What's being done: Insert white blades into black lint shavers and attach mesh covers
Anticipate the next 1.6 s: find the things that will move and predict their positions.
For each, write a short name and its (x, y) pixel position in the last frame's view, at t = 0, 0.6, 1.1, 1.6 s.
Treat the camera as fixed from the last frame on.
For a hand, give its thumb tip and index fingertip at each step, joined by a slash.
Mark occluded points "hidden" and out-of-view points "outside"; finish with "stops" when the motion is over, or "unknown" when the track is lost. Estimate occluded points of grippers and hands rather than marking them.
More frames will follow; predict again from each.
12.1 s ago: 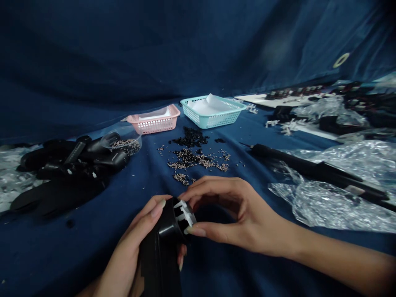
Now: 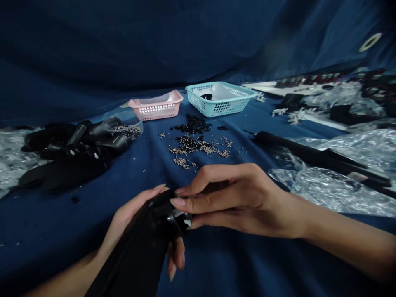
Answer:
black lint shaver body: (141, 252) (156, 242) hidden hidden
white plastic blade rotor: (184, 218) (181, 198) (188, 214) (189, 239)
left hand: (165, 185)/(185, 222) (162, 182)/(168, 190) unknown
right hand: (194, 225)/(172, 205) (183, 216)/(172, 189) (191, 248)/(176, 201) (193, 269)/(171, 215)

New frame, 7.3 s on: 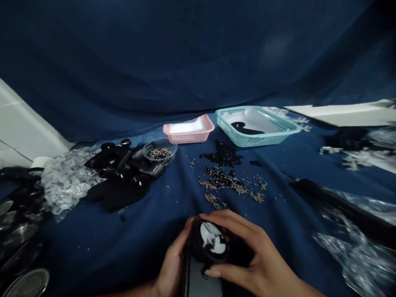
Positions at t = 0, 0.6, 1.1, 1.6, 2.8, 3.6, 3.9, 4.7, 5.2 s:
black lint shaver body: (203, 268) (221, 267) (226, 293) outside outside (196, 296) outside outside outside
white plastic blade rotor: (213, 238) (219, 243) (212, 242) (213, 242) (224, 250) (195, 227) (196, 239) hidden hidden
round metal mesh cover with black rim: (28, 284) (28, 284) (77, 270) (125, 257) (250, 199) (240, 228) (223, 243) (204, 252) (203, 284)
left hand: (198, 217)/(208, 234) (100, 201)/(93, 209) unknown
right hand: (207, 276)/(201, 219) (226, 252)/(226, 195) (214, 263)/(207, 227) (217, 273)/(216, 232) (249, 214)/(235, 176) (238, 256)/(222, 206) (228, 278)/(200, 219) (202, 293)/(206, 268) outside/(168, 234)

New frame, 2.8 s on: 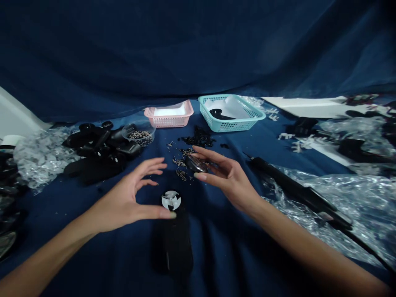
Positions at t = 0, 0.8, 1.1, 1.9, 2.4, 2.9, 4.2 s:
black lint shaver body: (176, 235) (144, 228) (143, 236) (144, 233) (136, 250) (138, 248) (133, 260)
white plastic blade rotor: (171, 200) (156, 189) (156, 197) hidden hidden hidden hidden
round metal mesh cover with black rim: (197, 164) (186, 185) (166, 191) (151, 198) (141, 212) (146, 209) hidden
left hand: (175, 211)/(168, 161) (143, 172)/(166, 188) (145, 182)/(159, 194) (142, 184)/(154, 192) (131, 189)/(142, 194) (134, 192)/(147, 198) (158, 197)/(153, 197)
right hand: (194, 174)/(191, 148) (183, 204)/(177, 170) (168, 214)/(154, 177) (146, 223)/(153, 209) (137, 245)/(123, 185) (134, 235)/(156, 205) (148, 201)/(140, 154)

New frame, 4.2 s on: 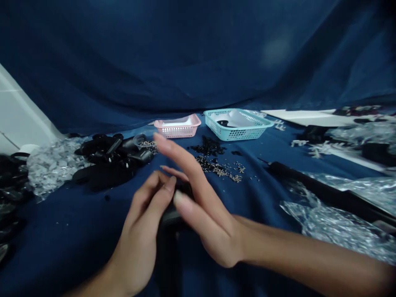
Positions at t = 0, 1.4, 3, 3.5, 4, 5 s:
black lint shaver body: (168, 243) (172, 206) (173, 230) (180, 213) (193, 172) (186, 170)
round metal mesh cover with black rim: hidden (191, 182) (203, 201) hidden hidden hidden
left hand: (182, 186)/(177, 184) (180, 161)/(185, 172) (185, 173)/(187, 197) (181, 172)/(190, 174) (181, 158)/(185, 158) (195, 189)/(180, 160)
right hand: (176, 182)/(163, 138) (184, 146)/(161, 144) (187, 208)/(180, 187) (183, 181)/(169, 168) (193, 138)/(188, 156) (189, 142)/(187, 154)

